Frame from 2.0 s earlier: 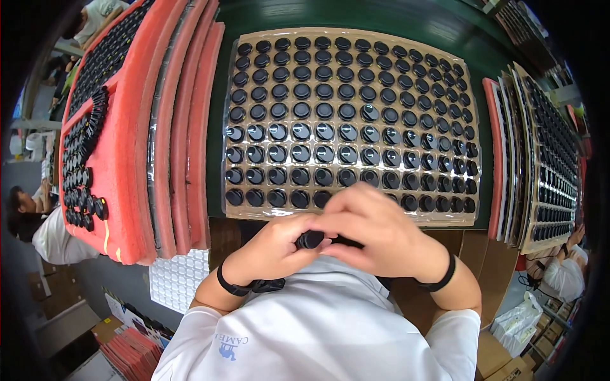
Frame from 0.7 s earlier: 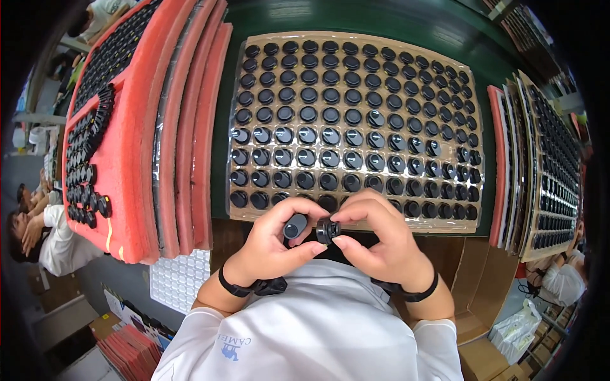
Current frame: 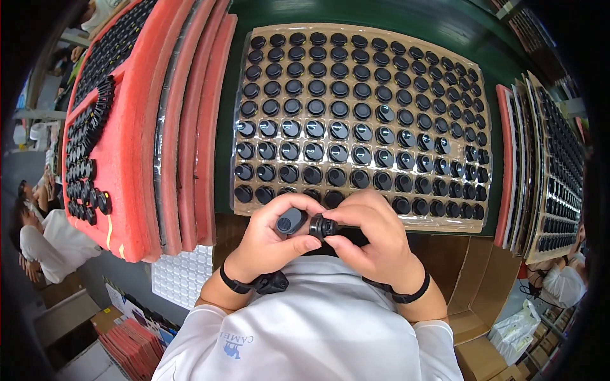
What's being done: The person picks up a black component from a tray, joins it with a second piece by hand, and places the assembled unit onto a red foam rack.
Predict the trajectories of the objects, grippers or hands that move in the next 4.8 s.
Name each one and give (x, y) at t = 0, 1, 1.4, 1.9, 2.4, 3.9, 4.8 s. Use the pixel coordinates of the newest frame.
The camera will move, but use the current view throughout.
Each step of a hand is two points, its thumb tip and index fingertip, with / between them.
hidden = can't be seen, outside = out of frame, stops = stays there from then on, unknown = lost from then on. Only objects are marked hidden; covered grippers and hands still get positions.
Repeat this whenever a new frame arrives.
stack of black oval plates: (291, 222) (287, 226) (287, 232) (287, 234) (284, 231) (294, 221) (269, 222)
round black knob: (318, 226) (317, 227) (318, 233) (318, 234) (315, 230) (461, 150) hidden
black oval plate: (330, 227) (343, 222) (340, 232) (330, 234) (326, 229) (461, 147) hidden
left hand: (322, 246)/(318, 208) (321, 248)/(312, 209) (321, 253)/(314, 214) (322, 255)/(314, 214) (317, 252)/(311, 210) (298, 236)/(309, 209) (275, 227)/(290, 216)
right hand: (330, 238)/(332, 212) (337, 230)/(331, 206) (338, 229)/(327, 212) (347, 228)/(331, 204) (322, 249)/(326, 213) (463, 150)/(469, 141) (276, 133)/(271, 122)

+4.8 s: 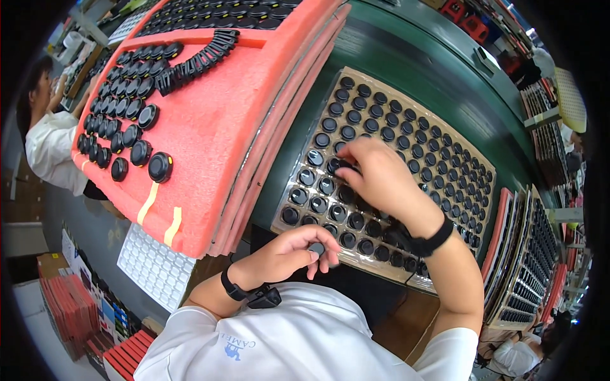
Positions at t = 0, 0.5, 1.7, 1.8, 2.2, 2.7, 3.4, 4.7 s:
stack of black oval plates: (315, 251) (290, 243) (332, 259) (333, 258) (336, 257) (334, 256) (323, 262) (321, 263)
round black knob: (315, 158) (315, 158) (348, 260) stops
black oval plate: (338, 165) (321, 142) (364, 265) stops
left hand: (321, 257)/(337, 250) (303, 251)/(312, 248) (343, 268)/(352, 242) (343, 267)/(349, 243) (343, 268)/(351, 244) (342, 268)/(349, 242) (344, 277)/(347, 242) (342, 278)/(344, 245)
right hand: (343, 174)/(341, 163) (328, 143)/(328, 132) (354, 273)/(370, 256) (352, 273)/(369, 257) (350, 276)/(368, 256) (349, 275)/(369, 255) (357, 270)/(364, 252) (362, 261)/(359, 245)

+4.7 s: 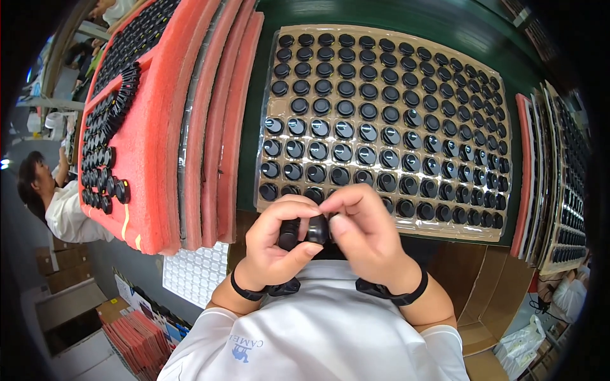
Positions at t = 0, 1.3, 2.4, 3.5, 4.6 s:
stack of black oval plates: (289, 234) (287, 234) (263, 202) (269, 195) (282, 223)
round black knob: (317, 230) (317, 229) (280, 106) stops
round black knob: (300, 107) (300, 107) (300, 107) (300, 107) (314, 222)
black oval plate: (331, 229) (330, 228) (280, 102) stops
black oval plate: hidden hidden hidden (296, 118) (337, 216)
left hand: (321, 247)/(312, 208) (320, 250)/(311, 208) (274, 216)/(275, 185) (265, 199)/(276, 178) (306, 231)/(311, 200)
right hand: (337, 223)/(330, 204) (336, 240)/(337, 205) (284, 105)/(288, 92) (302, 125)/(302, 110) (333, 226)/(329, 204)

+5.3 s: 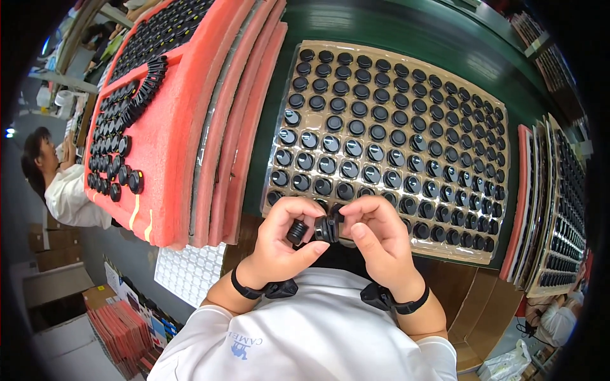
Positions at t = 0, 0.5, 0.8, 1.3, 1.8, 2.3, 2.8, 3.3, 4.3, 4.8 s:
stack of black oval plates: (296, 231) (295, 230) (294, 231) (293, 234) (294, 235) (290, 232) (289, 212) (281, 210) (277, 197) (271, 204)
round black knob: (323, 229) (319, 230) (319, 232) (317, 236) (318, 238) (314, 235) (316, 208) (322, 120) (313, 121) (313, 121)
black oval plate: (335, 227) (345, 221) (327, 229) (325, 230) (324, 230) (323, 229) (320, 203) (314, 117) stops
black oval plate: hidden hidden hidden hidden hidden hidden hidden hidden (296, 161) (340, 122)
left hand: (326, 247)/(317, 211) (324, 249)/(314, 215) (321, 251)/(311, 218) (321, 255)/(308, 221) (320, 258)/(307, 222) (316, 254)/(305, 218) (307, 226)/(302, 196) (290, 221)/(286, 195) (281, 202)/(278, 180) (272, 205)/(276, 192)
right hand: (357, 224)/(345, 210) (341, 220)/(333, 206) (334, 224)/(327, 212) (334, 226)/(326, 215) (326, 231)/(321, 218) (325, 245)/(329, 217) (329, 212)/(326, 189) (318, 120)/(325, 108) (303, 170)/(304, 159) (343, 126)/(344, 112)

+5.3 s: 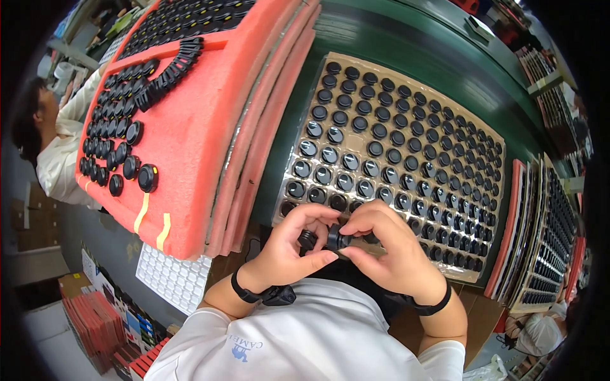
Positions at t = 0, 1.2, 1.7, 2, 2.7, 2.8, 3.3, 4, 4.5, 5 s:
stack of black oval plates: (307, 239) (322, 248) (319, 247) (317, 246) (312, 243) stops
round black knob: (334, 237) (348, 238) (350, 241) (354, 245) (340, 242) (338, 240) (342, 240) (346, 248) (344, 250) (339, 242)
black oval plate: (344, 239) (360, 238) (359, 240) (362, 242) (366, 240) (371, 238) (356, 236) (358, 242) (356, 242) (351, 242)
left hand: (335, 253)/(336, 212) (343, 249)/(354, 228) (347, 257)/(350, 226) (349, 260)/(352, 229) (340, 258)/(339, 225) (339, 256)/(337, 224) (340, 256)/(339, 224) (342, 264)/(342, 232) (340, 265)/(340, 232) (340, 261)/(337, 226)
right hand: (348, 249)/(350, 228) (357, 253)/(359, 226) (356, 253)/(358, 232) (356, 249)/(361, 231) (375, 230)/(358, 224) (383, 225)/(360, 223) (370, 242)/(363, 225) (369, 240)/(358, 223) (358, 246)/(353, 223) (349, 256)/(357, 231)

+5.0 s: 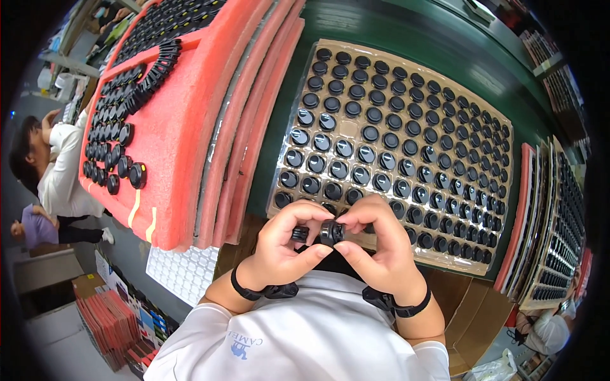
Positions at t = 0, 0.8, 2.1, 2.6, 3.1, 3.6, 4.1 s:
stack of black oval plates: (299, 234) (301, 210) (291, 210) (291, 218) (317, 227) stops
round black knob: (328, 232) (349, 127) stops
round black knob: (370, 133) hidden (366, 134) (353, 175) (340, 232) stops
black oval plate: (339, 232) (350, 124) stops
black oval plate: hidden hidden (369, 132) (358, 170) (349, 234) (373, 232) (371, 250)
left hand: (331, 252)/(326, 215) (307, 218)/(305, 195) (301, 217)/(308, 205) (306, 224)/(312, 212) (332, 243)/(338, 215) (331, 245)/(340, 214) (322, 240)/(337, 214)
right hand: (338, 247)/(346, 221) (356, 131)/(361, 119) (368, 140)/(377, 130) (364, 179)/(369, 162) (350, 242)/(354, 222) (389, 222)/(364, 217) (380, 246)/(367, 220)

